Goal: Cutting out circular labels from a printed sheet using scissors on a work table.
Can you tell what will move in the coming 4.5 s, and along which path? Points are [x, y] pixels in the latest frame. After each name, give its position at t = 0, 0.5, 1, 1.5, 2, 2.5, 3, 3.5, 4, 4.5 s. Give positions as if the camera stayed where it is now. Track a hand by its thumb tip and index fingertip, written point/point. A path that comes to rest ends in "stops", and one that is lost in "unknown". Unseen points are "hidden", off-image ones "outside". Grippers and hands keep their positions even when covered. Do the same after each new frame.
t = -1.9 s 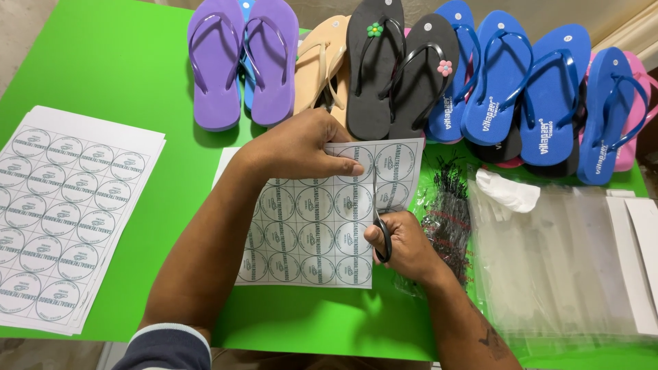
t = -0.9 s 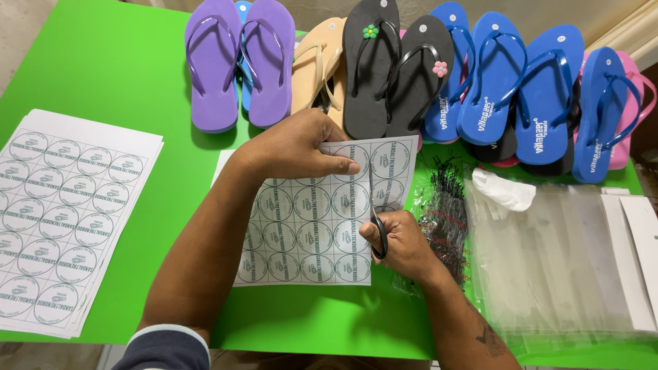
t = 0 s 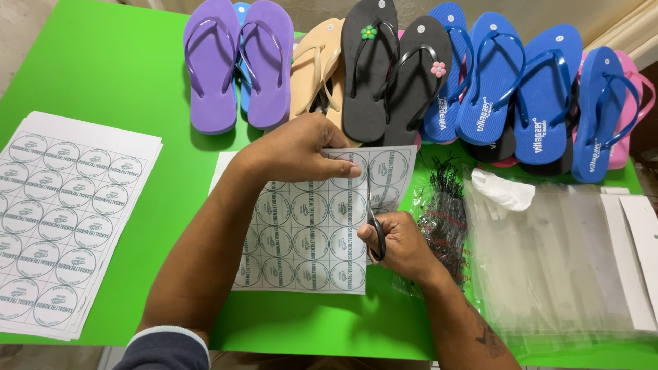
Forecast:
printed sheet of circular labels: [296, 222] [300, 225] [300, 225] [300, 225] [297, 233] stops
paper strip of circular labels: [388, 201] [389, 204] [389, 203] [389, 203] [390, 208] [391, 208] [389, 206] [388, 206] [388, 208] [377, 267]
left hand: [349, 165]/[353, 159] [350, 171]/[353, 164] [349, 168]/[352, 161] [349, 168]/[352, 162] [356, 179]/[361, 174] [354, 175]/[359, 173] [352, 174]/[356, 172] [352, 173]/[356, 170] [358, 173]/[358, 176] [360, 178]/[363, 182]

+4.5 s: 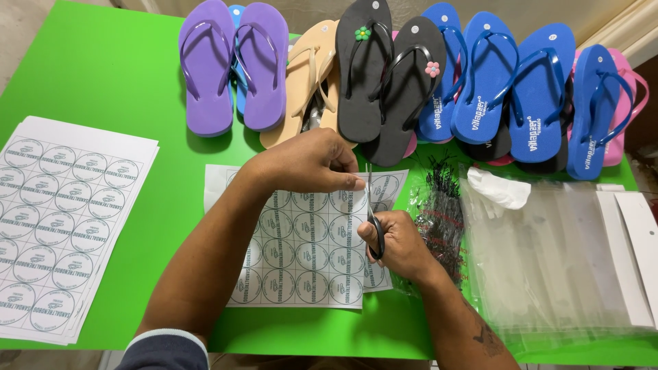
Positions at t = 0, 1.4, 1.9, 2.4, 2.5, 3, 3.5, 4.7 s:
black-handled scissors: [372, 219] [405, 202] [404, 196] [397, 198] [398, 196] [421, 190] [430, 190] [420, 194]
printed sheet of circular labels: [293, 237] [303, 227] [241, 208] [63, 192] [74, 204] [60, 214] stops
paper strip of circular labels: [382, 209] [382, 209] [382, 209] [382, 209] [382, 209] [382, 209] [382, 209] [325, 163]
left hand: [355, 179]/[359, 182] [342, 168]/[344, 170] [221, 132]/[217, 137] outside [3, 170]/outside [54, 178]/outside [355, 313]/[363, 263] [302, 156]/[299, 167]
right hand: [354, 221]/[371, 254] [356, 202]/[366, 218] [372, 192]/[366, 208] [365, 198]/[360, 212] [365, 199]/[363, 214] [390, 184]/[383, 187] [393, 180]/[392, 182] [367, 193]/[391, 176]

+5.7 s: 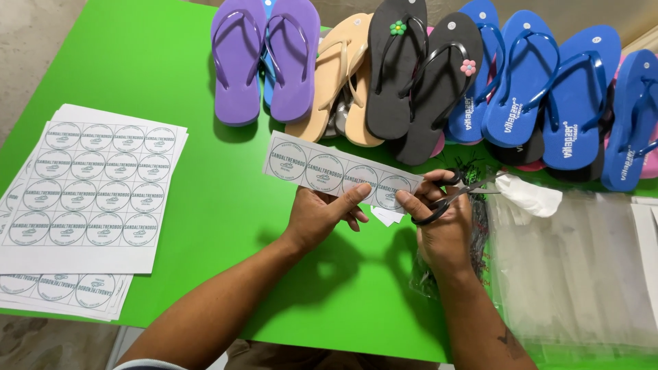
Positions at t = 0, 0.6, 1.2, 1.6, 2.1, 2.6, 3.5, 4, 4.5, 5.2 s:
black-handled scissors: [455, 193] [460, 183] [380, 221] [376, 225] [375, 224] stops
paper strip of circular labels: [343, 173] [334, 176] [301, 161] [303, 164] [325, 172] [329, 182] stops
left hand: [367, 191]/[362, 194] [361, 187]/[362, 197] [338, 164]/[347, 181] [339, 166]/[350, 180] [351, 178]/[354, 194] [359, 187]/[365, 203] [356, 188]/[362, 198] [359, 187]/[364, 199] stops
right hand: [398, 192]/[427, 176] [413, 178]/[426, 169] [357, 240]/[361, 235] [367, 237]/[368, 258] [366, 232]/[362, 251] [363, 233]/[363, 257] [358, 233]/[365, 262] stops

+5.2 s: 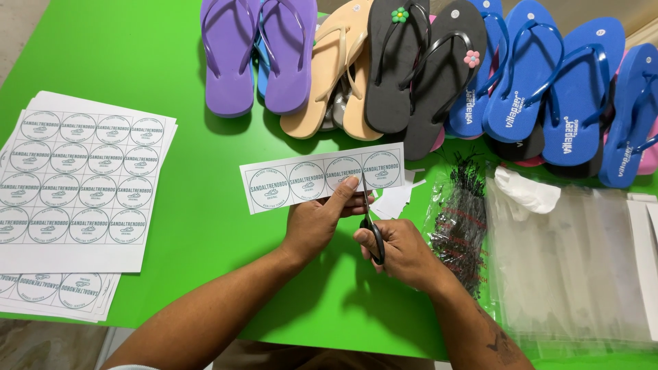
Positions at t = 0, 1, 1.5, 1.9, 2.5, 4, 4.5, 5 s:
paper strip of circular labels: [323, 177] [327, 180] [325, 180] [325, 180] [331, 185] stops
left hand: [358, 178]/[364, 191] [360, 179]/[364, 196] [359, 177]/[363, 196] [362, 176]/[367, 195] [368, 177]/[372, 186] [378, 175]/[372, 183] [387, 171]/[371, 179] [386, 172]/[371, 179]

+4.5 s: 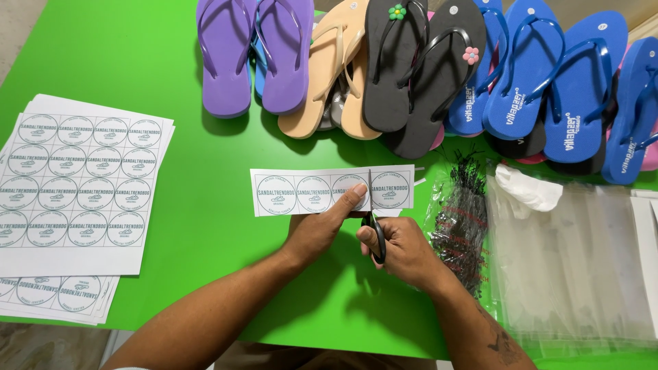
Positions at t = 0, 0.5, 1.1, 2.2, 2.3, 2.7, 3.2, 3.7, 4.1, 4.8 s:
black-handled scissors: [372, 219] [372, 217] [375, 218] [365, 227] [363, 231] [450, 201] [453, 203] [453, 204] [446, 207] [440, 205]
paper strip of circular labels: [332, 190] [331, 189] [337, 194] [296, 181] [284, 167] [313, 184] [291, 175] stops
single square paper label: hidden hidden hidden [374, 171] [363, 158] [386, 189] [391, 187] [388, 189] [370, 189] [373, 188]
left hand: [385, 171]/[370, 178] [384, 172]/[369, 179] [377, 179]/[370, 180] [367, 179]/[358, 173] [351, 169]/[343, 174] [373, 192]/[365, 197] [279, 166]/[339, 185] [369, 199]/[348, 182] [371, 193]/[363, 200] [377, 198]/[370, 204]
right hand: [357, 224]/[365, 255] [357, 223]/[368, 255] [358, 222]/[366, 254] [347, 236]/[364, 263] [349, 242]/[367, 265] [397, 195]/[417, 183] [399, 192]/[423, 181] [398, 195]/[421, 184] [390, 199]/[414, 186] [387, 198]/[410, 185]

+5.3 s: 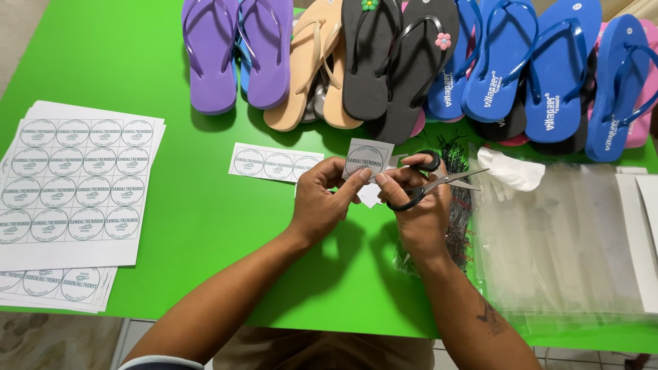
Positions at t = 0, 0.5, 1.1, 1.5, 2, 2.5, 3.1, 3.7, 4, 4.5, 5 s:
black-handled scissors: [429, 183] [377, 181] [354, 204] [354, 201] [353, 200] [354, 199] [353, 198] [353, 196] [352, 195] [351, 196] [351, 201]
single square paper label: [367, 160] [334, 142] [333, 147] [333, 148] [333, 149] [333, 150] [333, 148] [331, 148] [330, 148] [327, 150] [328, 156]
left hand: [367, 170]/[361, 176] [335, 151]/[332, 160] [336, 156]/[334, 165] [334, 158]/[332, 168] [336, 158]/[334, 168] [337, 159]/[335, 169] [338, 156]/[334, 167] [337, 154]/[333, 166] [336, 155]/[334, 165] [336, 152]/[333, 163] [333, 151]/[329, 161]
right hand: [378, 175]/[404, 163] [347, 204]/[355, 199] [343, 207]/[343, 235] [343, 203]/[344, 235] [342, 203]/[347, 236] [343, 202]/[347, 236] [342, 201]/[345, 237] [340, 201]/[346, 237] [338, 201]/[346, 237] [337, 204]/[347, 239] [338, 207]/[345, 239]

